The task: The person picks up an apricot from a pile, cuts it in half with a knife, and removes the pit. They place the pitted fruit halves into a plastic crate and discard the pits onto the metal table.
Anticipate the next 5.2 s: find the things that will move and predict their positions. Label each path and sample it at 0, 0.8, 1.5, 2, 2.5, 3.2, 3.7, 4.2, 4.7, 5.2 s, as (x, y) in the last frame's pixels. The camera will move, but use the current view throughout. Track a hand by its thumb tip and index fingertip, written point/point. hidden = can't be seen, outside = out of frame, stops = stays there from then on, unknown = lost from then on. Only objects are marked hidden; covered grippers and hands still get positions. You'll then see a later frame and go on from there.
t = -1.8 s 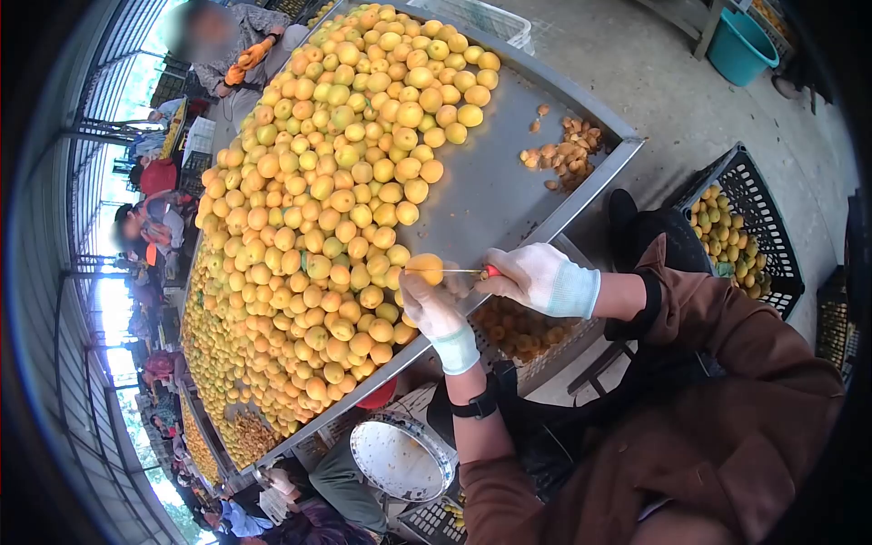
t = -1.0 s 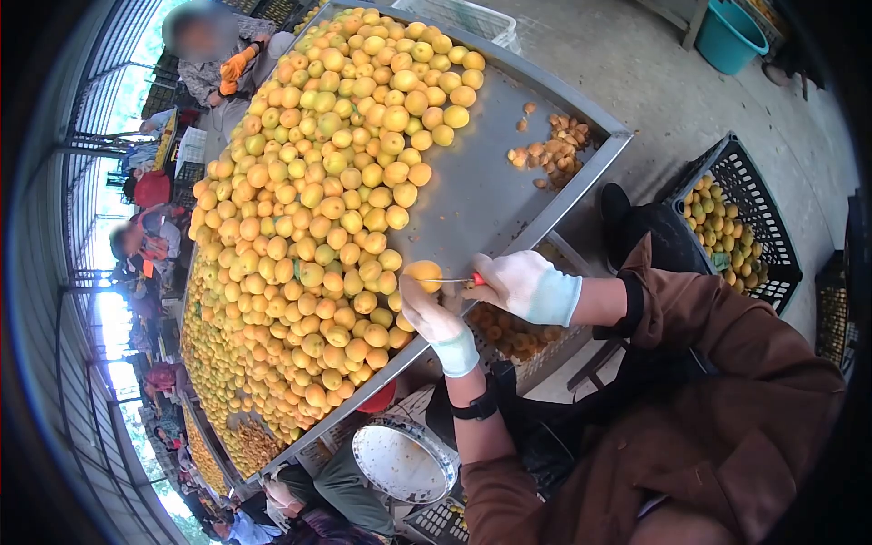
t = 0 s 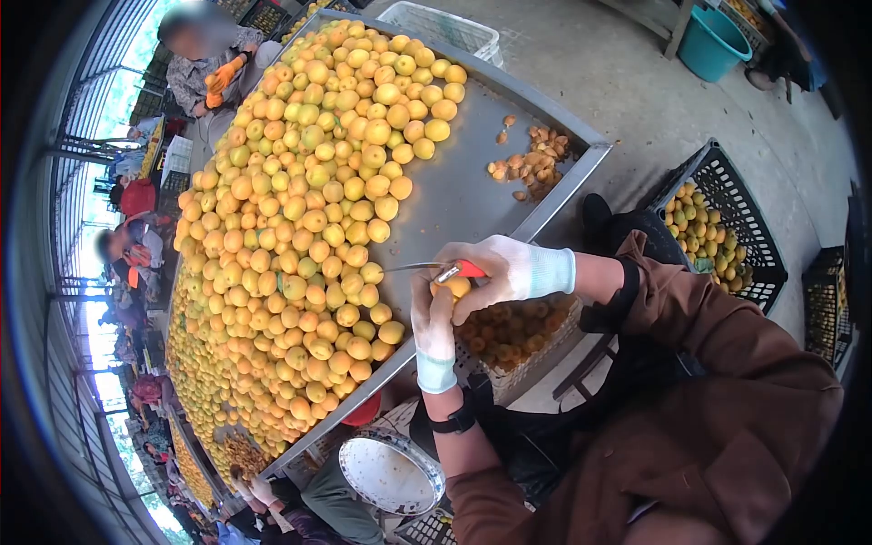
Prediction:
red-handled knife: (450, 270) (469, 202) (513, 175) (509, 249) (502, 213) (489, 217) (510, 157) (503, 154) (558, 101) (556, 108)
apricot: (451, 285) (429, 291) (437, 278) (433, 287) (443, 286) (430, 272) (436, 223) (449, 197) (485, 203) (521, 210)
apricot half: hidden (465, 235) (510, 202) (540, 181) (540, 181) (540, 181) hidden hidden hidden (530, 223)
left hand: (438, 287)/(441, 269) (410, 291)/(429, 270) (402, 272)/(440, 259) (391, 281)/(430, 268) (405, 268)/(440, 267) (404, 259)/(428, 255) (417, 224)/(428, 207) (427, 198)/(443, 178) (555, 174)/(522, 187) (530, 211)/(521, 217)
right hand: (462, 315)/(440, 271) (462, 233)/(468, 232) (493, 193)/(485, 209) (483, 275)/(464, 271) (482, 249)/(471, 249) (461, 233)/(455, 234) (487, 175)/(487, 175) (489, 177)/(498, 179) (547, 107)/(547, 116) (542, 117)/(551, 118)

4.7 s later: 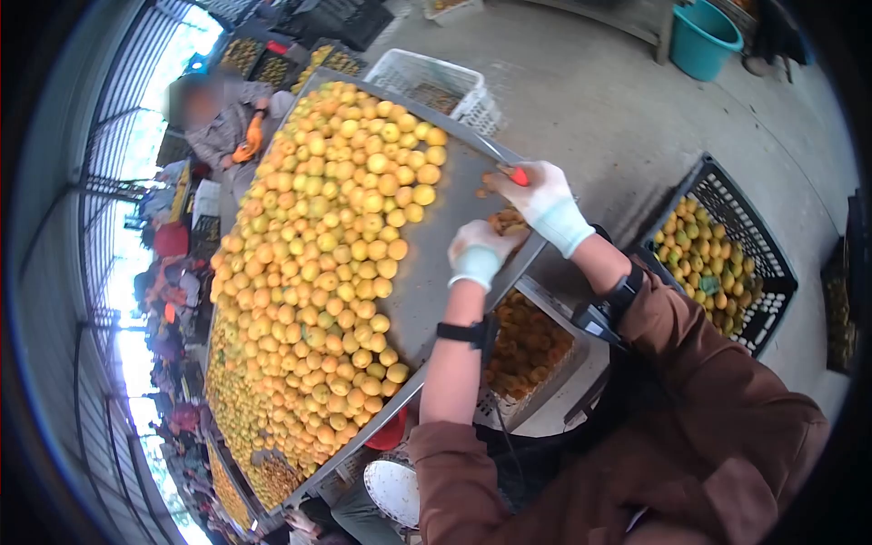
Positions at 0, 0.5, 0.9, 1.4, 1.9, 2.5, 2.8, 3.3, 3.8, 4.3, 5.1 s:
red-handled knife: (510, 170) (509, 176) (478, 212) (469, 225) (436, 284) (426, 320) (433, 321) (434, 332) (432, 326) (434, 326) (440, 304)
apricot: (448, 275) (479, 279) hidden hidden hidden hidden hidden hidden hidden hidden hidden
apricot: hidden hidden (373, 261) (362, 202) (383, 310) (377, 325) (380, 327) (389, 324) (400, 319) (409, 323) (385, 330)
left hand: (524, 232)/(497, 245) (485, 281)/(482, 283) (393, 267)/(368, 250) (382, 206)/(359, 200) (378, 320)/(374, 294) (388, 339)/(366, 308) (387, 339)/(366, 312) (375, 342)/(388, 306) (377, 335)/(395, 308) (383, 332)/(418, 315) (381, 333)/(380, 325)
right hand: (496, 181)/(503, 184) (493, 191)/(508, 184) (479, 228)/(489, 220) (466, 243)/(485, 232) (444, 302)/(451, 291) (435, 332)/(443, 325) (438, 335)/(452, 323) (434, 347)/(451, 334) (433, 341)/(449, 327) (432, 340)/(447, 325) (439, 328)/(441, 321)

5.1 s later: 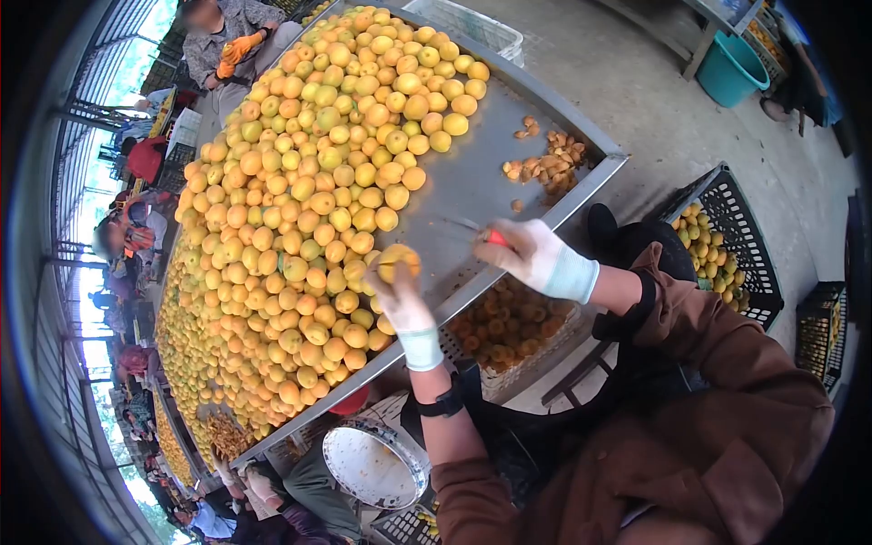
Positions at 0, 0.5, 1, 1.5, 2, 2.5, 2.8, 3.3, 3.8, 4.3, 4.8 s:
red-handled knife: (486, 233) (478, 230) (484, 208) (492, 194) (469, 228) (517, 216) (523, 241) (518, 220) (504, 204) (464, 226) (447, 255)
apricot: (398, 263) (472, 261) (474, 247) (478, 229) (463, 256) (440, 260) (441, 258) (443, 263) (446, 257) (467, 257) (455, 267)
apricot half: hidden hidden (426, 271) (478, 307) hidden hidden hidden hidden hidden hidden hidden
left hand: (394, 265)/(390, 257) (479, 267)/(454, 238) (402, 272)/(429, 243) (473, 293)/(491, 294) (447, 258)/(457, 233) (420, 259)/(435, 239) (416, 261)/(432, 235) (420, 262)/(440, 244) (413, 252)/(437, 243) (440, 254)/(445, 239) (435, 253)/(443, 241)
right hand: (483, 262)/(481, 256) (478, 270)/(474, 247) (482, 229)/(482, 250) (487, 215)/(484, 229) (466, 258)/(453, 251) (498, 239)/(485, 228) (497, 254)/(489, 245) (496, 247)/(481, 235) (511, 180)/(506, 179) (464, 245)/(464, 221) (452, 265)/(441, 252)

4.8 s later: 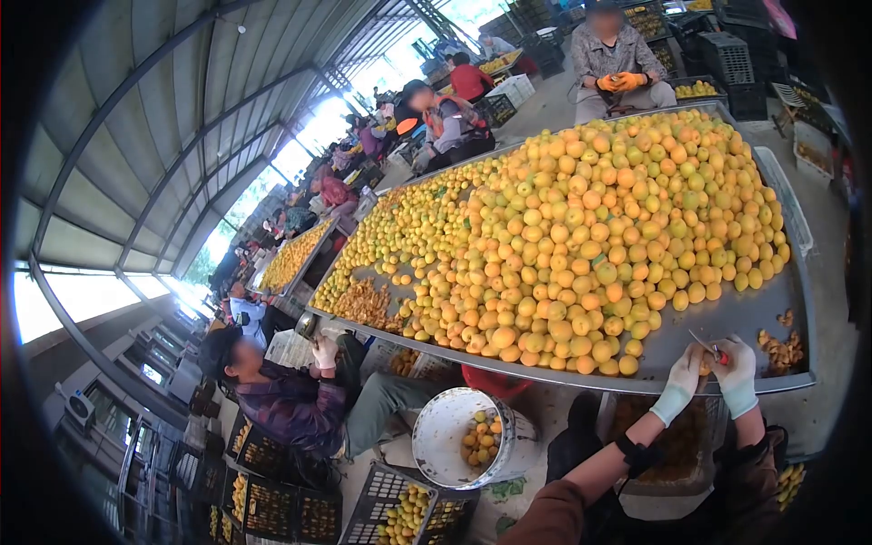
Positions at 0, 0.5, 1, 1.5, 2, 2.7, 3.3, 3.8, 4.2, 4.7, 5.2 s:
red-handled knife: (715, 352) (714, 349) (725, 344) (769, 327) (792, 332) (806, 328) (809, 319) (825, 323) (825, 325) (829, 321) (826, 316)
apricot: (703, 365) (703, 360) (705, 353) (706, 365) (706, 412) hidden hidden hidden hidden hidden hidden
left hand: (697, 347)/(700, 345) (696, 347)/(696, 344) (696, 341)/(697, 339) (707, 352)/(710, 353) (714, 414)/(711, 404) (706, 364)/(698, 351) (751, 354)/(747, 344) (756, 345)/(753, 332) (755, 329)/(755, 312) (754, 253)/(755, 244) (748, 253)/(750, 239)
right hand: (712, 360)/(714, 347) (708, 362)/(714, 345) (713, 358)/(724, 344) (762, 337)/(773, 321) (786, 343)/(794, 327) (802, 343)/(807, 330) (807, 334)/(806, 322) (820, 334)/(820, 330) (820, 334)/(819, 332) (826, 329)/(823, 329) (822, 325)/(819, 331)

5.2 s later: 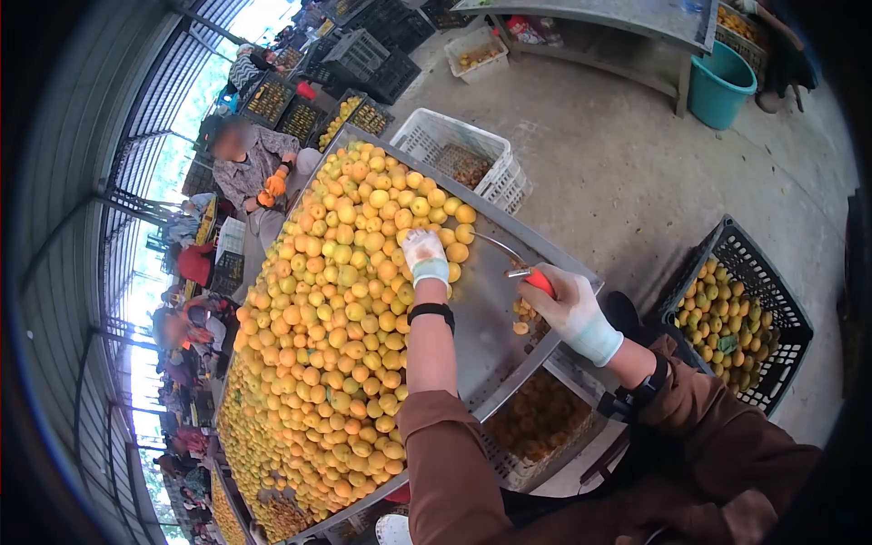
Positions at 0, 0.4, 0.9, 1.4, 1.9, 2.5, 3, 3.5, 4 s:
red-handled knife: (526, 272) (513, 286) (457, 377) (441, 420) stops
apricot: hidden (394, 284) (412, 400) (395, 417) (403, 416) (420, 415) (422, 413) (429, 414) (396, 416)
left hand: (436, 250)/(427, 238) (404, 281)/(382, 278) (399, 410)/(406, 387) (396, 427)/(386, 407) (405, 424)/(392, 408) (402, 428)/(426, 406) (415, 424)/(420, 403) (431, 416)/(433, 411) (398, 422)/(394, 408)
right hand: (524, 294)/(532, 290) (512, 309)/(517, 302) (465, 394)/(473, 382) (445, 434)/(452, 421) (451, 429)/(464, 415) (445, 431)/(457, 414) (445, 428)/(460, 415) (452, 431)/(449, 424) (456, 434)/(454, 430)

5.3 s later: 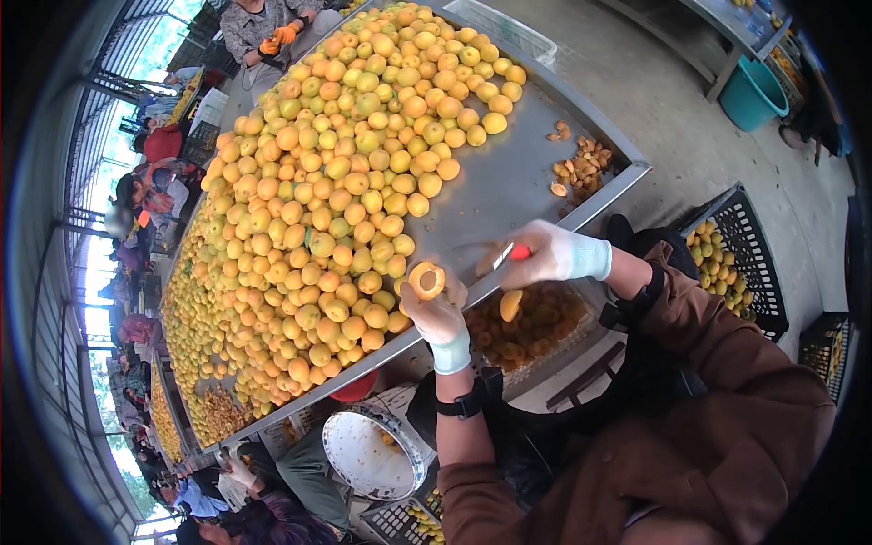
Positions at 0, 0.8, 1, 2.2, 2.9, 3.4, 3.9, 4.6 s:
red-handled knife: (505, 251) (547, 228) (548, 226) (518, 202) (508, 196) (529, 176) (552, 153) (505, 200)
apricot: (426, 281) (473, 263) (475, 263) (467, 246) (480, 215) (484, 238) hidden hidden
left hand: (398, 280)/(423, 261) (446, 248)/(473, 250) (458, 250)/(471, 251) (439, 229)/(468, 231) (475, 225)/(473, 203) (474, 241)/(475, 221) (513, 318)/(488, 292) (327, 269)/(309, 273)
right hand: (503, 278)/(495, 274) (522, 246)/(517, 245) (519, 250)/(511, 243) (506, 193)/(497, 201) (499, 214)/(500, 204) (527, 190)/(532, 183) (549, 171)/(555, 155) (510, 213)/(514, 196)

